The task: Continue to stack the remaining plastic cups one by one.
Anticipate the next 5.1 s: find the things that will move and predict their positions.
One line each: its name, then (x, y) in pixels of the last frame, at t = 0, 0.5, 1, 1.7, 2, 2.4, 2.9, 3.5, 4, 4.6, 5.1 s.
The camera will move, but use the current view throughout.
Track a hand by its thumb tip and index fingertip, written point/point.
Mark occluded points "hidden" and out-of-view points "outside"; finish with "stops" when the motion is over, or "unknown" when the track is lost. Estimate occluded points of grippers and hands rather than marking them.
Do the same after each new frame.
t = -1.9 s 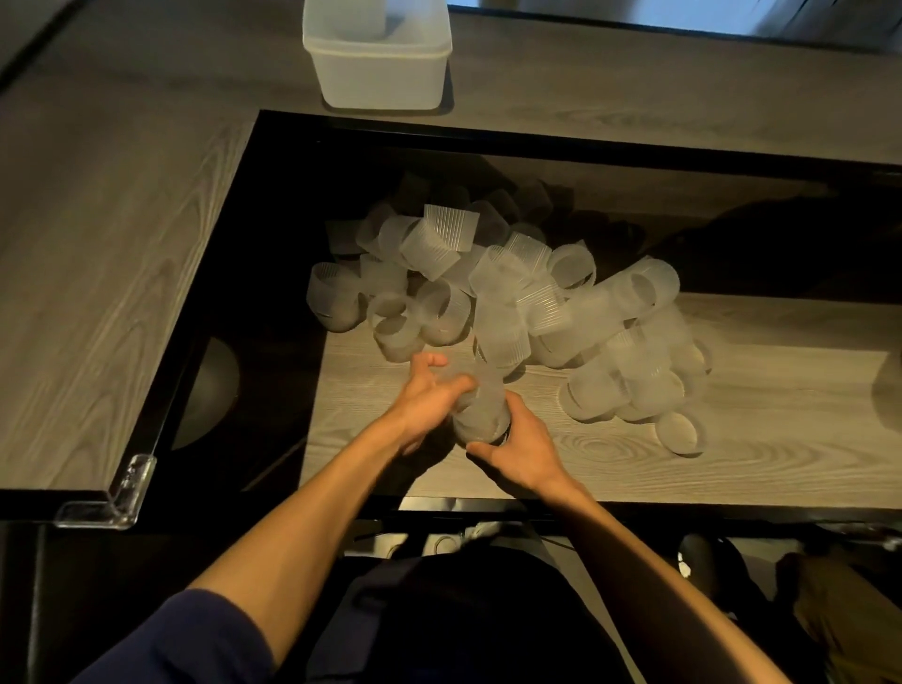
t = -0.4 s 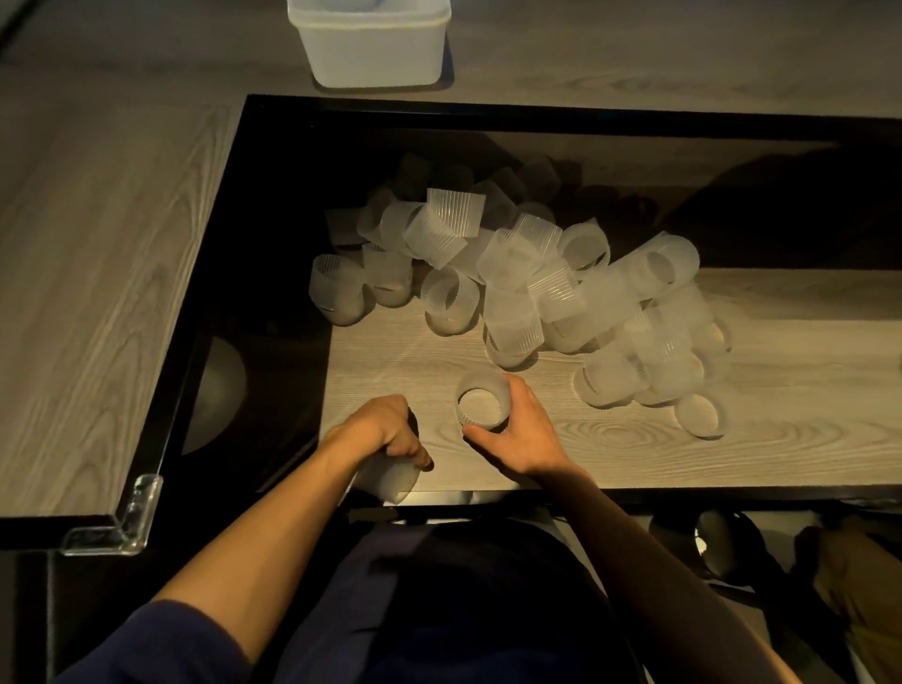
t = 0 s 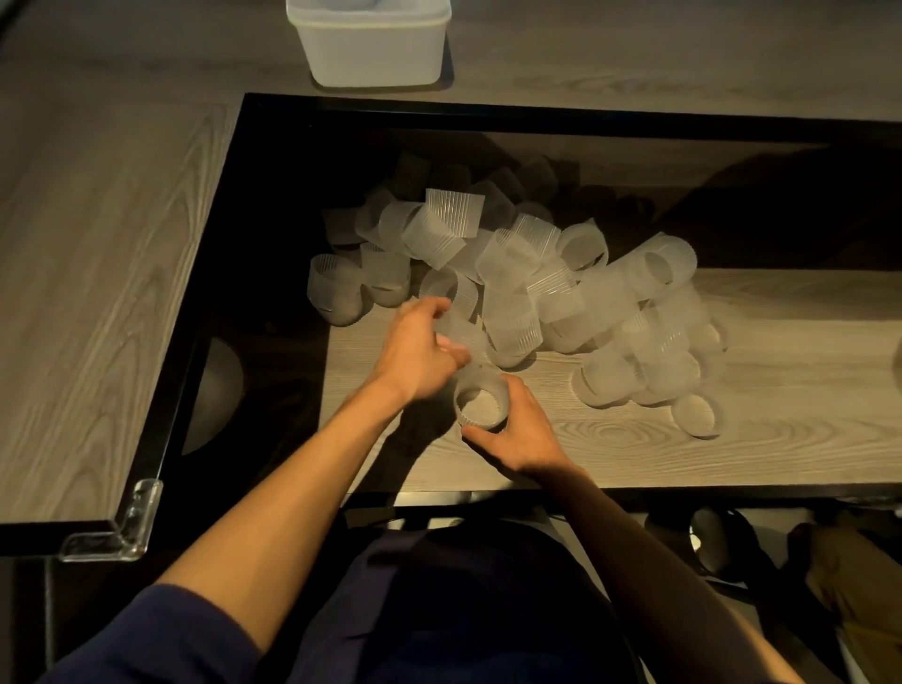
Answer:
stack of translucent plastic cups: (482, 401) (494, 404) (497, 409) (484, 395) (492, 383) (491, 379) (486, 391) (484, 399) stops
translucent plastic cup: (458, 338) (495, 391) hidden hidden hidden hidden hidden hidden hidden hidden hidden
translucent plastic cup: (454, 213) (454, 213) (454, 213) (454, 213) (454, 211) (470, 181) (486, 365) (483, 382) (487, 386) hidden hidden
translucent plastic cup: (399, 226) (399, 226) (399, 226) (399, 226) (399, 226) (399, 226) (399, 226) (399, 226) (399, 226) (399, 226) (418, 232)
left hand: (465, 354)/(445, 301) (490, 391)/(516, 351) (501, 403)/(516, 395) (461, 236)/(421, 185) (464, 217)/(445, 198) (475, 194)/(440, 154) (483, 393)/(475, 325) (478, 418)/(471, 347) (479, 421)/(482, 346) (454, 257)/(437, 218) (449, 244)/(441, 236)
right hand: (465, 426)/(487, 379) (466, 429)/(479, 392) (483, 433)/(483, 399) (471, 421)/(491, 376) (477, 410)/(498, 369) (475, 406)/(497, 367) (466, 409)/(487, 371) (465, 424)/(479, 376) (462, 423)/(481, 377) (471, 428)/(490, 385) (469, 429)/(489, 388)

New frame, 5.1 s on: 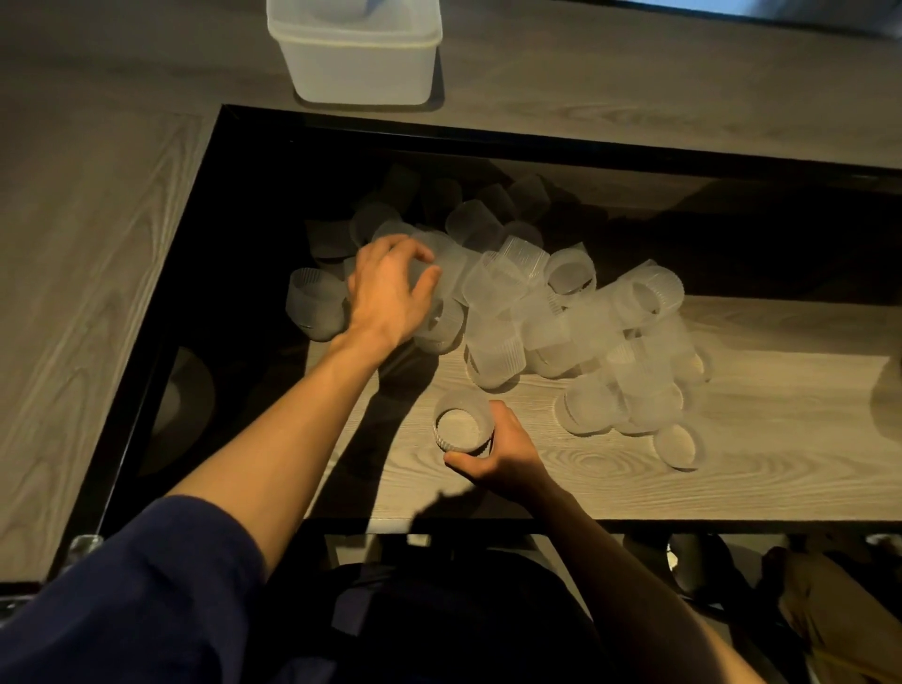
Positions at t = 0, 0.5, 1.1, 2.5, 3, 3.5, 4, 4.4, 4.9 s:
stack of translucent plastic cups: (464, 423) (463, 421) (464, 437) (460, 419) (453, 419) (426, 403) stops
translucent plastic cup: (403, 251) (430, 337) (468, 421) hidden hidden hidden hidden hidden hidden
translucent plastic cup: (543, 322) (543, 322) (543, 322) (549, 314) (459, 403) hidden hidden hidden hidden
translucent plastic cup: (492, 285) (492, 285) (492, 285) (492, 285) (492, 285) (492, 285) (476, 254) (429, 384) hidden
left hand: (434, 267)/(427, 257) (452, 345)/(438, 337) (468, 440)/(456, 405) (472, 456)/(447, 388) (466, 446)/(444, 388) (442, 433)/(413, 375) (439, 435)/(417, 379) (447, 430)/(418, 372) (438, 440)/(415, 379)
right hand: (448, 455)/(471, 412) (446, 454)/(471, 409) (450, 462)/(453, 430) (552, 337)/(546, 339) (493, 410)/(491, 414) (504, 329)/(508, 298) (486, 284)/(476, 278) (449, 401)/(451, 399) (492, 335)/(502, 287)

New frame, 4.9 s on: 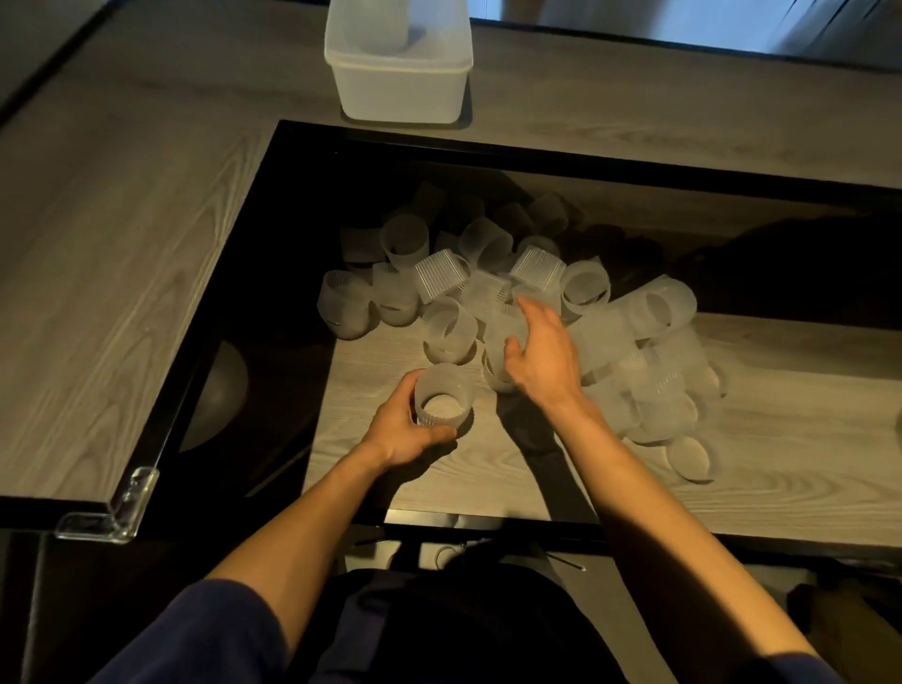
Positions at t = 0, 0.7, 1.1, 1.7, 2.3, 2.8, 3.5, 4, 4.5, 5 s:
stack of translucent plastic cups: (443, 398) (441, 408) (444, 402) (443, 410) (447, 403) (446, 409) (414, 391) (411, 389) (412, 387) (406, 393)
translucent plastic cup: (507, 333) (443, 384) hidden hidden hidden hidden hidden hidden hidden hidden
translucent plastic cup: hidden (509, 355) (502, 360) (446, 385) hidden hidden hidden hidden hidden hidden
translucent plastic cup: hidden hidden hidden hidden (501, 381) (460, 356) hidden hidden hidden hidden
translucent plastic cup: (441, 275) (441, 275) (441, 275) (441, 275) (441, 275) (441, 275) (441, 275) (411, 270) (349, 262) (319, 345)
left hand: (454, 435)/(435, 377) (454, 436)/(438, 380) (452, 440)/(439, 380) (453, 441)/(437, 386) (452, 443)/(440, 384) (454, 443)/(440, 384) (431, 427)/(402, 376) (425, 424)/(391, 378) (425, 424)/(394, 376) (431, 422)/(397, 372)
right hand: (510, 336)/(521, 292) (455, 391)/(441, 383) (488, 369)/(483, 342) (466, 411)/(468, 405) (498, 408)/(498, 385) (490, 371)/(483, 370) (474, 336)/(472, 319) (421, 312)/(460, 279) (416, 319)/(435, 266) (388, 391)/(395, 344)

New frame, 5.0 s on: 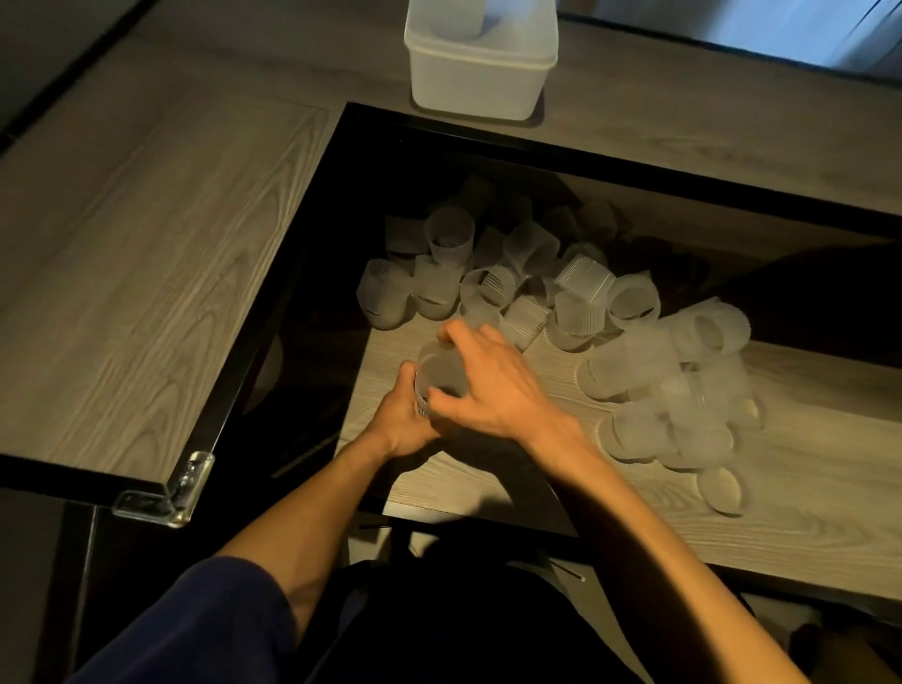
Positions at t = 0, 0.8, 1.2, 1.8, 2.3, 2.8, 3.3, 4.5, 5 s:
stack of translucent plastic cups: (441, 392) (450, 388) (451, 386) (447, 387) (445, 387) (444, 395) (460, 414) (530, 396) (536, 391)
translucent plastic cup: (481, 319) (483, 341) (472, 307) (447, 380) hidden hidden hidden hidden hidden
translucent plastic cup: hidden hidden hidden (484, 363) (493, 380) (451, 364) (469, 394) hidden hidden
translucent plastic cup: hidden hidden hidden hidden hidden hidden (699, 419) (724, 395) (668, 362)
left hand: (465, 425)/(433, 369) (457, 429)/(432, 377) (457, 429)/(432, 378) (452, 430)/(431, 376) (451, 430)/(428, 376) (453, 437)/(433, 374) (462, 451)/(453, 387) (549, 429)/(536, 365) (541, 427)/(539, 364)
right hand: (429, 391)/(439, 343) (506, 367)/(493, 320) (493, 335)/(498, 333) (475, 359)/(472, 328) (490, 377)/(490, 377) (458, 393)/(464, 325) (476, 421)/(485, 353) (668, 400)/(728, 366) (622, 368)/(678, 324)

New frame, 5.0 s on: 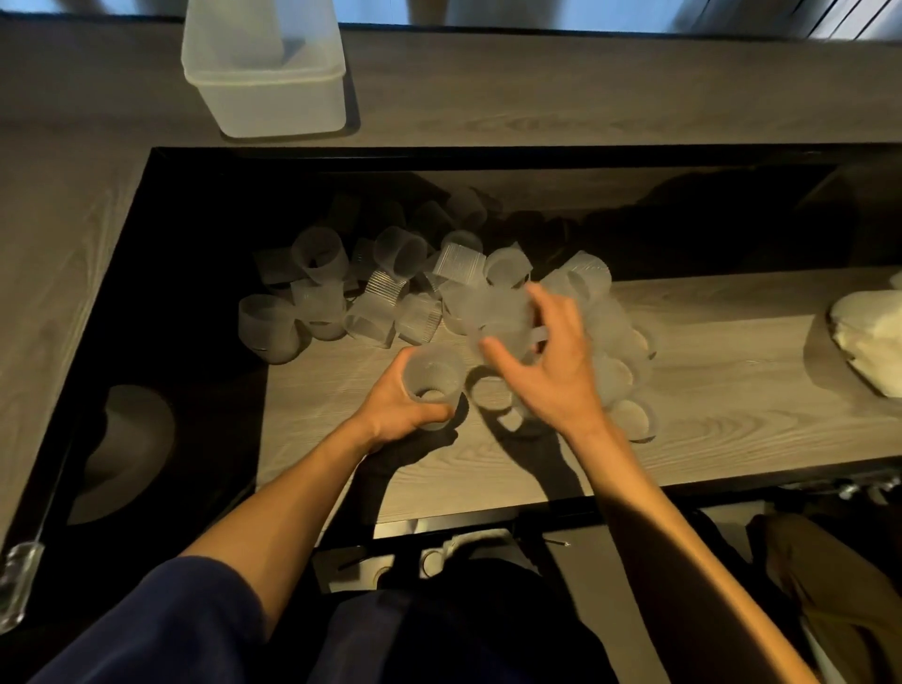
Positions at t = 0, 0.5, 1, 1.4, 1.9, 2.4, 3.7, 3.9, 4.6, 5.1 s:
translucent plastic cup: (500, 320) (430, 366) hidden hidden hidden hidden hidden hidden hidden hidden
translucent plastic cup: (531, 314) (531, 314) (531, 314) (534, 310) (448, 341) (432, 371) hidden hidden hidden hidden
translucent plastic cup: (508, 340) (508, 340) (508, 340) (508, 340) hidden hidden (432, 365) (433, 370) hidden hidden
translucent plastic cup: (541, 390) (541, 390) (541, 390) (541, 390) hidden hidden hidden hidden (532, 360) (434, 369)
left hand: (446, 414)/(432, 355) (451, 423)/(432, 361) (450, 419)/(431, 356) (446, 417)/(430, 357) (453, 418)/(433, 359) (449, 422)/(431, 357) (452, 426)/(433, 362) (453, 428)/(434, 366) (446, 427)/(427, 363) (450, 431)/(432, 375)
right hand: (487, 337)/(527, 284) (435, 389)/(453, 326) (482, 338)/(495, 310) (531, 321)/(530, 305) (450, 329)/(452, 308) (442, 345)/(443, 363) (438, 376)/(430, 369) (444, 388)/(432, 380) (532, 365)/(530, 345) (451, 391)/(427, 378)

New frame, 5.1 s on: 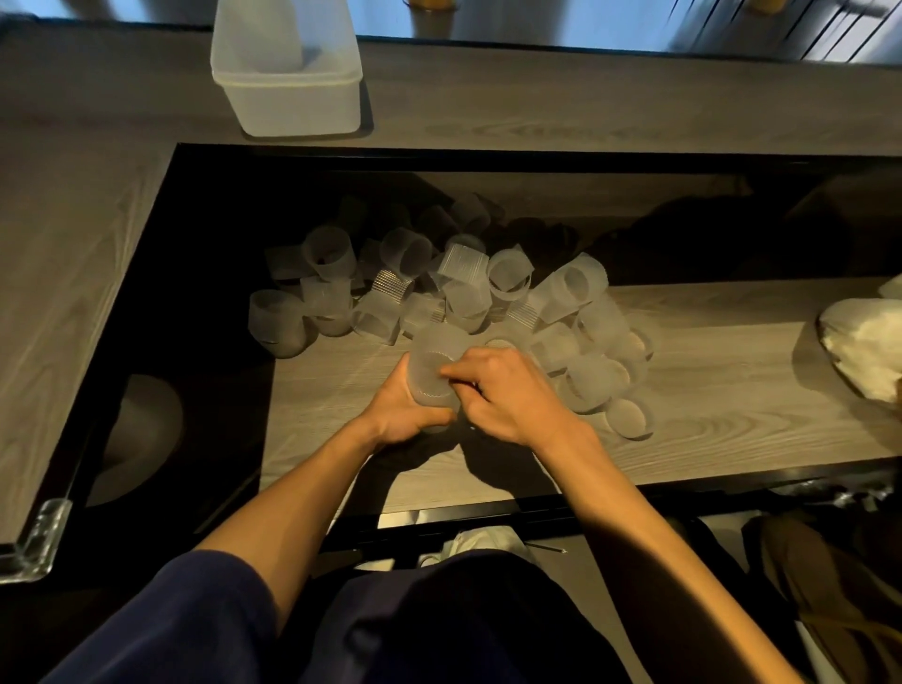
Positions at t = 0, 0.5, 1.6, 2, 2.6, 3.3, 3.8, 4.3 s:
stack of translucent plastic cups: (434, 385) (436, 384) (435, 384) (434, 375) (435, 375) (433, 381) (442, 372) (438, 365)
translucent plastic cup: (524, 393) (525, 390) (437, 354) hidden hidden hidden hidden hidden
translucent plastic cup: (502, 343) (502, 343) (502, 343) (503, 343) (466, 301) (432, 356) hidden hidden
left hand: (453, 421)/(436, 368) (448, 419)/(433, 360) (440, 426)/(436, 389) (448, 420)/(433, 361) (447, 419)/(433, 360) (448, 422)/(437, 370) (460, 420)/(437, 354) (317, 343)/(285, 314)
right hand: (456, 378)/(433, 366) (508, 381)/(504, 381) (435, 369)/(429, 361) (489, 328)/(483, 329) (478, 307)/(491, 323) (438, 368)/(462, 375) (429, 389)/(457, 315) (422, 391)/(449, 324)

